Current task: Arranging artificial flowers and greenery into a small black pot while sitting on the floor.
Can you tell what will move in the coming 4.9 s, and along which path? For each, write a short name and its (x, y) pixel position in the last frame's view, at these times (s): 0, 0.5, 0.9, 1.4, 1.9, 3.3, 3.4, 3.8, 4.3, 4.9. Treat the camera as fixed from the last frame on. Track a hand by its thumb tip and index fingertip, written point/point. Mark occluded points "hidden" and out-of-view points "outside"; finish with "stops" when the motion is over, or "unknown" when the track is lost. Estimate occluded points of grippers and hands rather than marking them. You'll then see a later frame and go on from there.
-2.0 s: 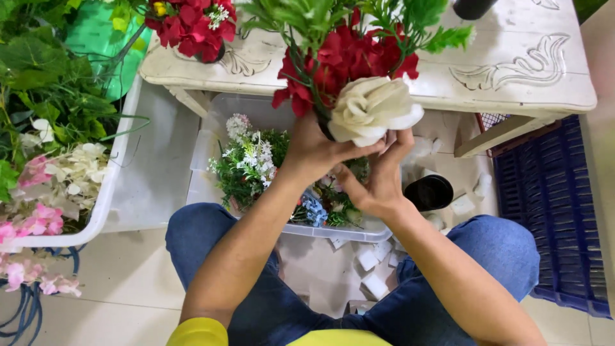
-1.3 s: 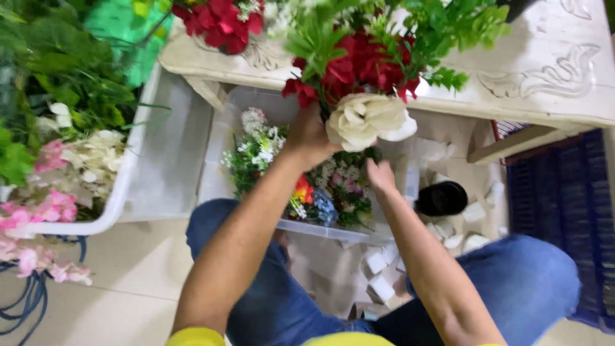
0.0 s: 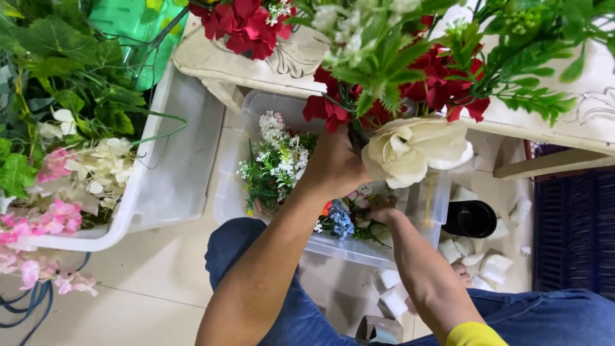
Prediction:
black pot arrangement with red flowers, cream rose and greenery: (399, 94) (401, 96) (395, 99) (380, 92) (376, 100) (383, 112) (384, 114) (384, 104) (394, 91) (412, 95)
left hand: (403, 164)/(393, 135) (415, 159)/(400, 146) (411, 162)/(394, 147) (390, 169)/(381, 126) (392, 163)/(385, 123) (395, 168)/(389, 124) (398, 173)/(385, 122) (391, 169)/(388, 130) (400, 169)/(389, 122) (409, 176)/(401, 129)
right hand: (365, 219)/(372, 204) (356, 223)/(376, 207) (376, 195)/(384, 194) (414, 189)/(403, 160) (385, 196)/(374, 160) (370, 197)/(384, 183) (370, 196)/(383, 183) (369, 195)/(378, 184) (372, 191)/(378, 182) (386, 184)/(392, 177)

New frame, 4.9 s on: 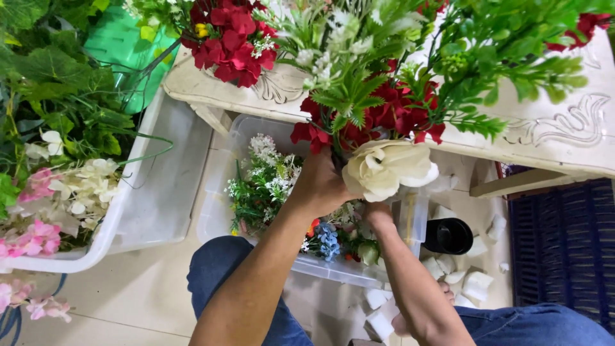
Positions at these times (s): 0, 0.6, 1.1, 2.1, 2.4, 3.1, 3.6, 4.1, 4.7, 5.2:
black pot arrangement with red flowers, cream rose and greenery: (375, 113) (371, 123) (361, 117) (377, 128) (381, 132) (370, 126) (387, 135) stops
purple and white flower: hidden (428, 200) (406, 195) (417, 191) (370, 234) stops
small yellow flower sprig with green leaves: hidden (393, 197) (374, 178) hidden hidden (496, 137) (468, 163) (435, 152) (422, 152) (413, 153)
left hand: (376, 184)/(369, 144) (375, 184)/(376, 147) (372, 178)/(367, 142) (383, 205)/(382, 156) (385, 210)/(379, 169) (382, 185)/(376, 143) (406, 198)/(394, 161) (408, 199)/(395, 155) (408, 200)/(399, 158) (406, 200)/(398, 162)
right hand: (366, 198)/(371, 191) (416, 179)/(412, 171) (412, 179)/(398, 153) (428, 166)/(426, 161) (399, 194)/(401, 169) (480, 152)/(494, 126) (456, 158)/(492, 164) (436, 158)/(441, 153) (421, 160)/(427, 152) (431, 157)/(434, 150)

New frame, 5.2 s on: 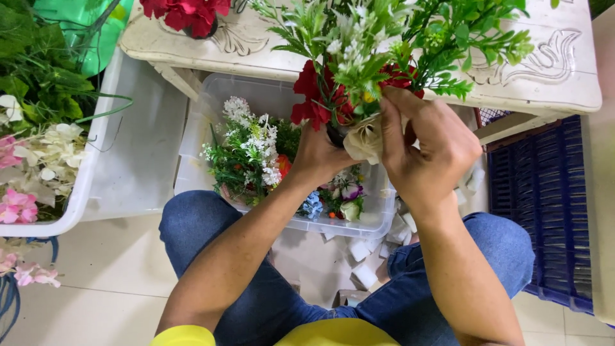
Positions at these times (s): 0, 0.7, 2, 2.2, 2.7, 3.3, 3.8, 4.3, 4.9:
black pot arrangement with red flowers, cream rose and greenery: (354, 85) (352, 86) (354, 86) (355, 87) (357, 88) (354, 75) (361, 71) (360, 76) (362, 79)
small yellow flower sprig with green leaves: (369, 96) (380, 79) (395, 73) (390, 76) (401, 78) (378, 84) (376, 84) (373, 91) (356, 110)
left hand: (373, 149)/(364, 112) (374, 148)/(365, 109) (377, 155)/(359, 101) (379, 153)/(361, 104) (377, 155)/(365, 112) (380, 158)/(370, 106) (384, 151)/(367, 143) stops
right hand: (388, 99)/(388, 90) (389, 94)/(387, 86) (407, 89)/(404, 87) (401, 91)/(400, 90) (407, 91)/(404, 95) (389, 108)/(388, 97) (392, 89)/(383, 93) (386, 102)/(376, 98) (371, 116)/(361, 114)

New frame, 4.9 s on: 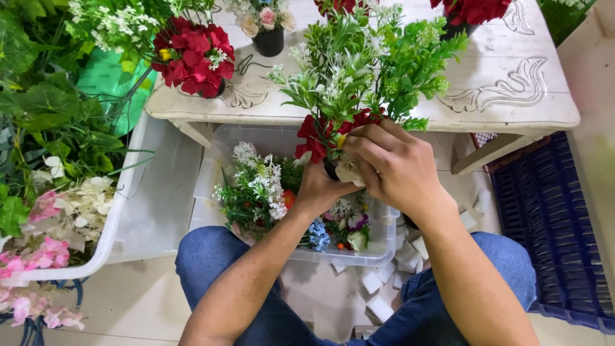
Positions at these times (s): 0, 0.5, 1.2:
left hand: (369, 175)/(354, 167) (353, 173)/(350, 150) (365, 178)/(347, 137)
right hand: (353, 144)/(345, 144) (345, 163)/(340, 137) (348, 138)/(348, 126)

